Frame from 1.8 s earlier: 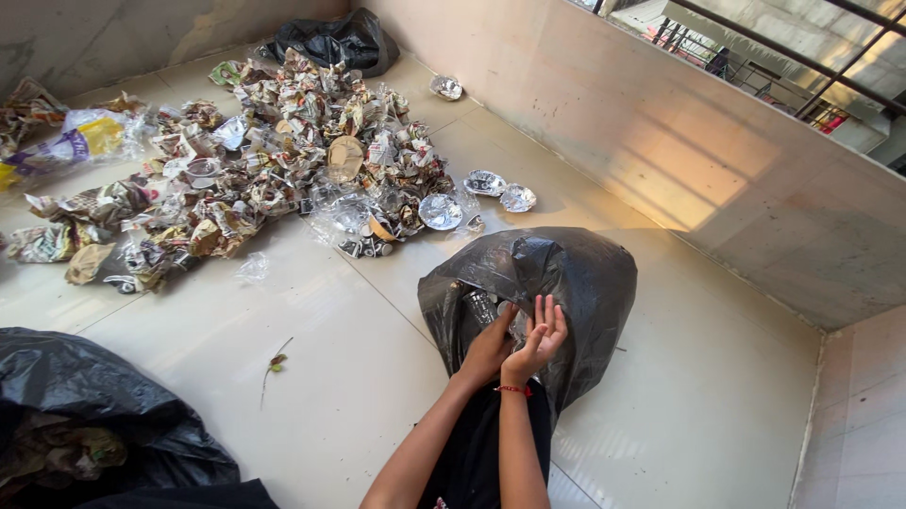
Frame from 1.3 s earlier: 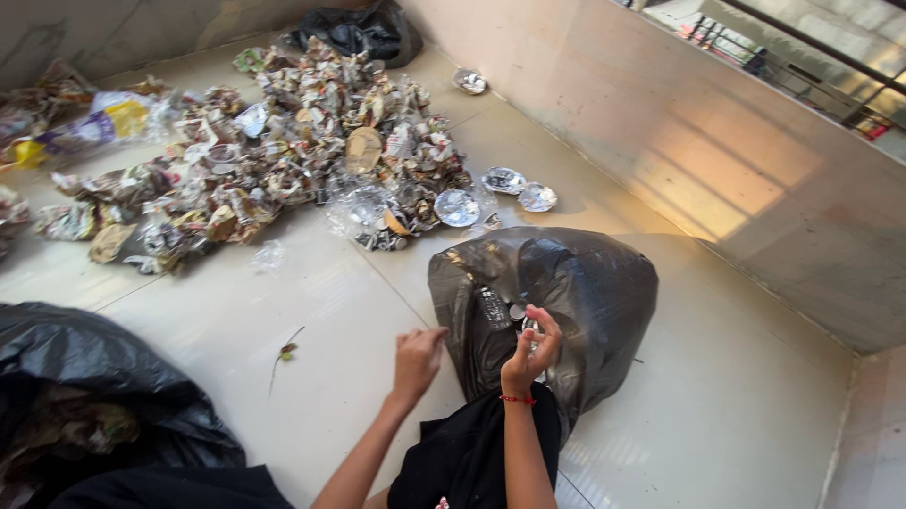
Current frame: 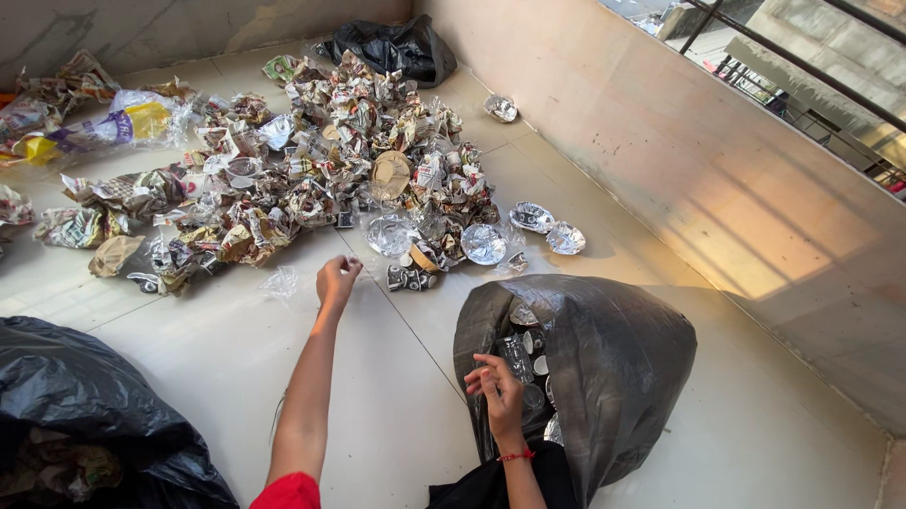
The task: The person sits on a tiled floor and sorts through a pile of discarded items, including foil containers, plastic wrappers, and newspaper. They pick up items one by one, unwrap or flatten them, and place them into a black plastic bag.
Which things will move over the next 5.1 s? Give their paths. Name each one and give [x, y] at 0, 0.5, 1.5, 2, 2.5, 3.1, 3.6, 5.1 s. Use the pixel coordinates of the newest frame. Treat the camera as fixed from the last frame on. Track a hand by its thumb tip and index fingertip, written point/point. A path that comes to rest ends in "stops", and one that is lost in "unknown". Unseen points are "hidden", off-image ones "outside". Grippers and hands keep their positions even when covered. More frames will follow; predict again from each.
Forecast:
clear plastic wrapper: [361, 274] [392, 416] [410, 445] [420, 444] [400, 460] [406, 466] [425, 450] [527, 422]
left hand: [362, 264]/[348, 259] [387, 427]/[387, 413] [406, 468]/[412, 445] [418, 475]/[415, 448] [417, 479]/[417, 462] outside/[432, 470] [423, 506]/[421, 487] [523, 425]/[530, 413]
right hand: [485, 369]/[475, 358] [440, 408]/[417, 383] [461, 417]/[415, 433] [459, 408]/[425, 435] [433, 436]/[404, 444] [449, 426]/[411, 450] [471, 413]/[430, 435] [571, 452]/[572, 405]

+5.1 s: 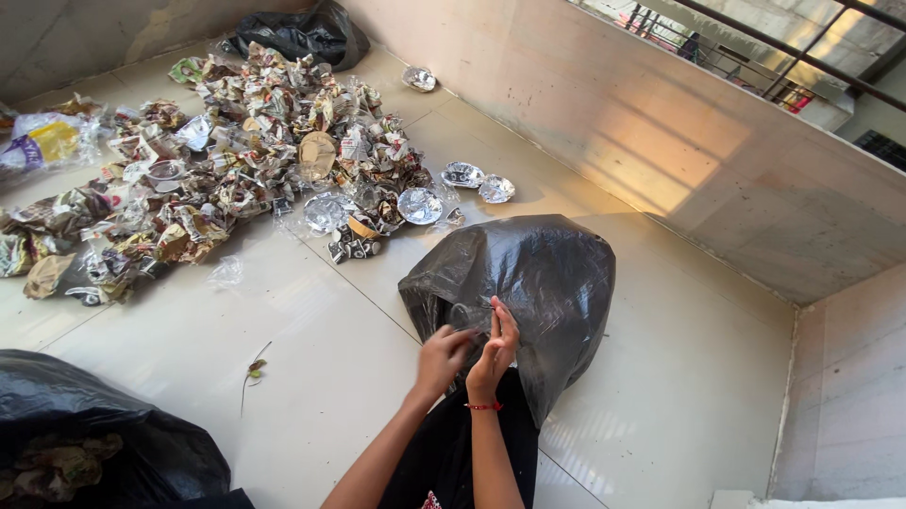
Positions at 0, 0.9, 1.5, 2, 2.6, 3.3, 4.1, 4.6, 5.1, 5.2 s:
crumpled clear plastic wrapper: [226, 271] [226, 271] [349, 345] [337, 393] [358, 391] [350, 393] [332, 404] [353, 388] [357, 392] [358, 394]
left hand: [468, 342]/[473, 332] [241, 276]/[216, 285] [337, 365]/[330, 359] [344, 389]/[361, 383] [353, 392]/[376, 395] [335, 392]/[357, 385] [314, 392]/[339, 391] [347, 407]/[360, 393] [338, 393]/[362, 397] [339, 394]/[363, 397]
right hand: [498, 342]/[498, 307] [419, 338]/[408, 317] [411, 327]/[392, 318] [358, 367]/[355, 378] [379, 354]/[366, 385] [363, 361]/[354, 375] [336, 397]/[336, 389] [372, 359]/[350, 359] [368, 360]/[369, 375] [369, 359]/[366, 377]

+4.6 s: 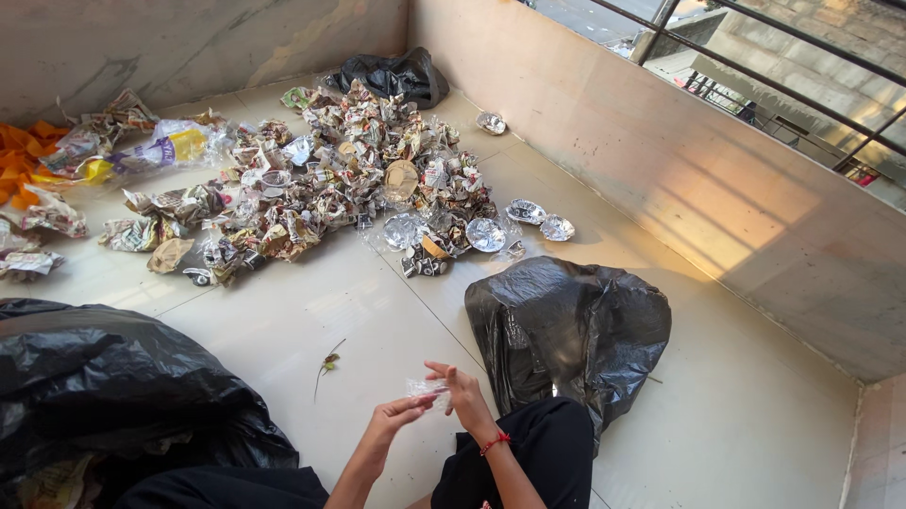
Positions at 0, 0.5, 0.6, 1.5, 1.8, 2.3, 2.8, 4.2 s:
left hand: [422, 409]/[431, 399] [413, 395]/[431, 404] [414, 396]/[432, 404] [435, 422]/[452, 399] [441, 423]/[441, 410] [436, 404]/[430, 380] [430, 400]/[428, 384] [583, 347]/[591, 328]
right hand: [453, 367]/[428, 365] [448, 367]/[443, 383] [448, 367]/[440, 385] [458, 361]/[434, 399] [444, 369]/[433, 389] [461, 356]/[443, 386] [462, 352]/[443, 384] [598, 321]/[602, 299]

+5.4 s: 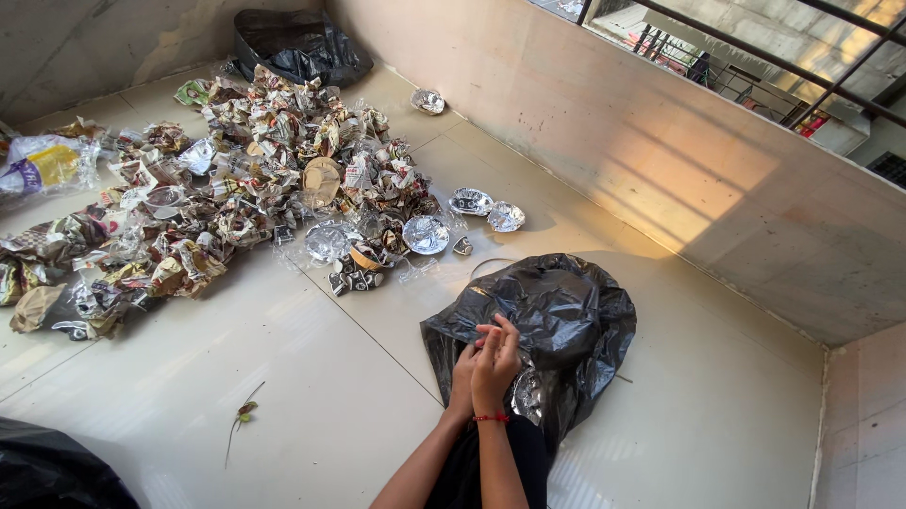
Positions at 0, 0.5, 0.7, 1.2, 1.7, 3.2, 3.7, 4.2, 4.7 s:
small black-and-white paper cup: [351, 280] [351, 280] [347, 280] [365, 349] [367, 437] [349, 454] [343, 449] [332, 450] [321, 455]
left hand: [495, 365]/[494, 354] [421, 352]/[397, 335] [367, 293]/[347, 270] [375, 361]/[359, 340] [365, 459]/[360, 432] [344, 463]/[346, 438] [341, 458]/[344, 437] [329, 450]/[337, 433] [313, 434]/[331, 443]
right hand: [494, 328]/[494, 316] [491, 326]/[484, 315] [480, 326]/[474, 315] [467, 340]/[440, 321] [416, 385]/[385, 372] [423, 399]/[373, 393] [411, 404]/[364, 391] [380, 433]/[357, 393] outside/[314, 429]

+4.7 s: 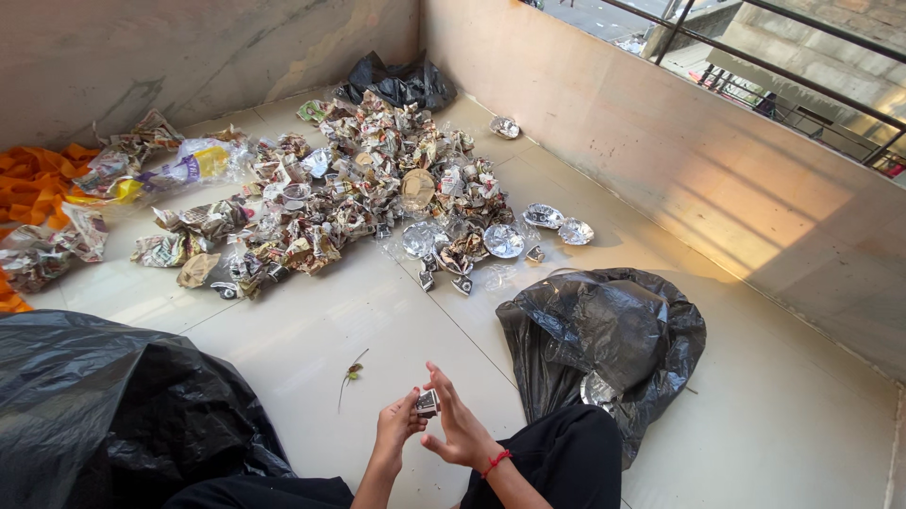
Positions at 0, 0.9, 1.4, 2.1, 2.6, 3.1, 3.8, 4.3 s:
small black-and-white paper cup: [426, 403] [435, 407] [433, 408] [434, 401] [427, 397] [437, 403] [443, 412] [444, 413]
left hand: [415, 390]/[426, 402] [436, 411]/[434, 396] [447, 416]/[437, 398] [426, 398]/[435, 399] [423, 393]/[432, 398] [429, 398]/[441, 407] [438, 404]/[430, 412] [435, 406]/[436, 418]
right hand: [420, 437]/[433, 371] [488, 383]/[481, 351] [490, 376]/[479, 349] [431, 426]/[452, 370] [432, 429]/[450, 372] [440, 418]/[459, 364] [448, 418]/[461, 370] [441, 419]/[450, 373]

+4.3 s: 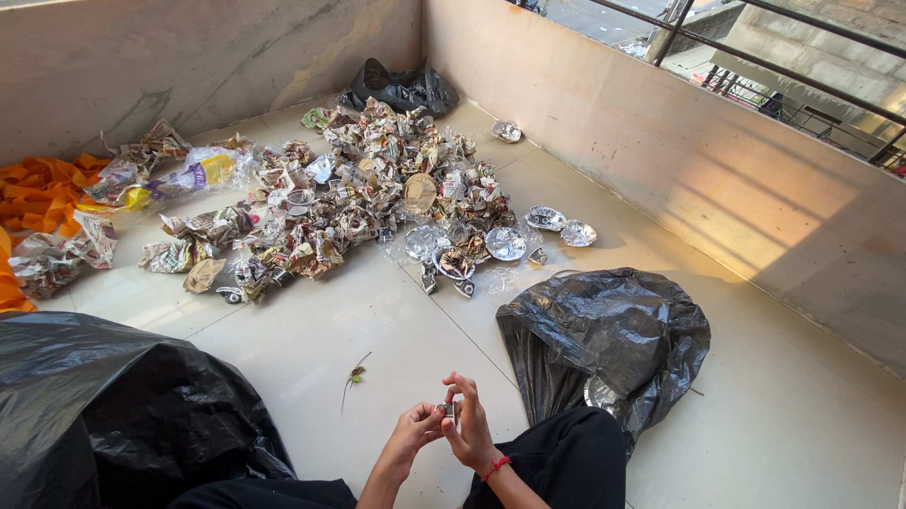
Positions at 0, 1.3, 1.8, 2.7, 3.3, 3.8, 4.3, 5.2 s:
left hand: [440, 406]/[441, 418] [428, 401]/[429, 411] [429, 398]/[435, 398] [432, 405]/[431, 395] [425, 407]/[428, 401] [435, 417]/[441, 403] [434, 419]/[443, 410] [437, 413]/[443, 400]
right hand: [444, 418]/[453, 373] [423, 452]/[434, 393] [427, 430]/[451, 371] [458, 402]/[470, 360] [448, 409]/[456, 365] [457, 401]/[463, 359] [456, 396]/[456, 361] [454, 402]/[454, 362]

